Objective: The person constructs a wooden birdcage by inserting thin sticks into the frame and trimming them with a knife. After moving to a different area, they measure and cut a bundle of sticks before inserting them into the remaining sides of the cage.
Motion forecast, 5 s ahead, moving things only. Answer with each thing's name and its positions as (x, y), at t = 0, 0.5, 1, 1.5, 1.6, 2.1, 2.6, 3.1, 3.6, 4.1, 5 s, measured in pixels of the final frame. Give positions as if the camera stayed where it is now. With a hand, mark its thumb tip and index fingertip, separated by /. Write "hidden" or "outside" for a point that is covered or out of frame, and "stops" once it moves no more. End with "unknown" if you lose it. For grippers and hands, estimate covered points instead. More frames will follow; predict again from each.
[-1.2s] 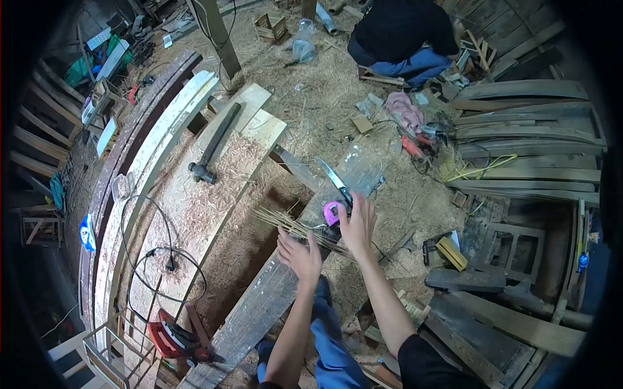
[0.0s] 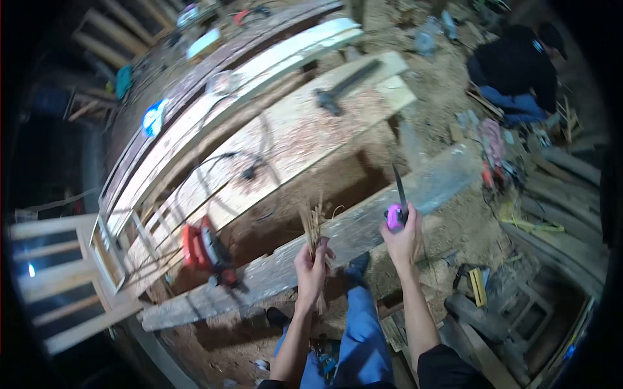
bundle of thin sticks: (315, 245) (175, 340) (154, 328) (169, 301) (170, 301) (167, 308) (173, 311) (175, 310) (174, 318) (175, 316) (179, 314)
black-handled knife: (401, 194) (192, 327) (175, 314) (186, 303) (183, 306) stops
pink tape measure: (395, 218) (209, 333) (188, 321) (192, 308) (190, 309) (196, 309) stops
single thin stick: hidden hidden hidden (159, 292) (161, 292) (159, 296) (161, 299) (160, 299) (157, 308) (158, 307) (163, 288)
left hand: (323, 239)/(329, 243) (176, 344)/(182, 346) (155, 330)/(158, 330) (169, 305)/(172, 307) (172, 305)/(174, 308) (171, 308)/(175, 310) (173, 310)/(181, 310) (179, 307)/(184, 310) (178, 316)/(182, 320) (176, 316)/(182, 318) (164, 294)/(167, 293)
right hand: (384, 222)/(409, 201) (197, 344)/(195, 331) (177, 327)/(179, 318) (182, 309)/(192, 308) (183, 314)/(189, 312) (185, 316)/(186, 315) (174, 320)/(176, 320) (201, 313)/(203, 312) (177, 321)/(187, 321) (173, 324)/(182, 321) (178, 312)/(179, 309)

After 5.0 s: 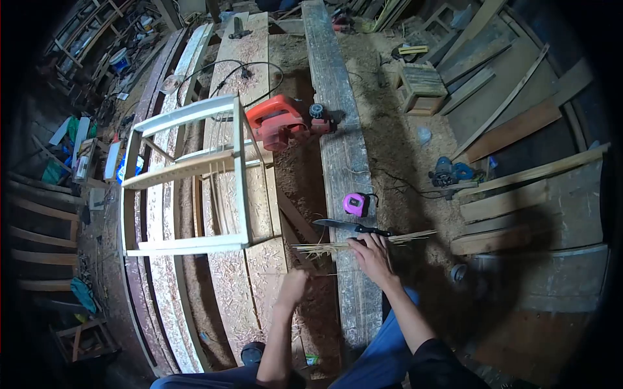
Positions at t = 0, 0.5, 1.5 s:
bundle of thin sticks: (358, 244) (344, 262) hidden
single thin stick: (307, 275) (312, 291) (143, 243)
left hand: (318, 279)/(318, 272) (302, 294)/(304, 284) (137, 257)/(128, 235)
right hand: (355, 250)/(350, 238) (346, 277)/(346, 262) (156, 263)/(160, 256)

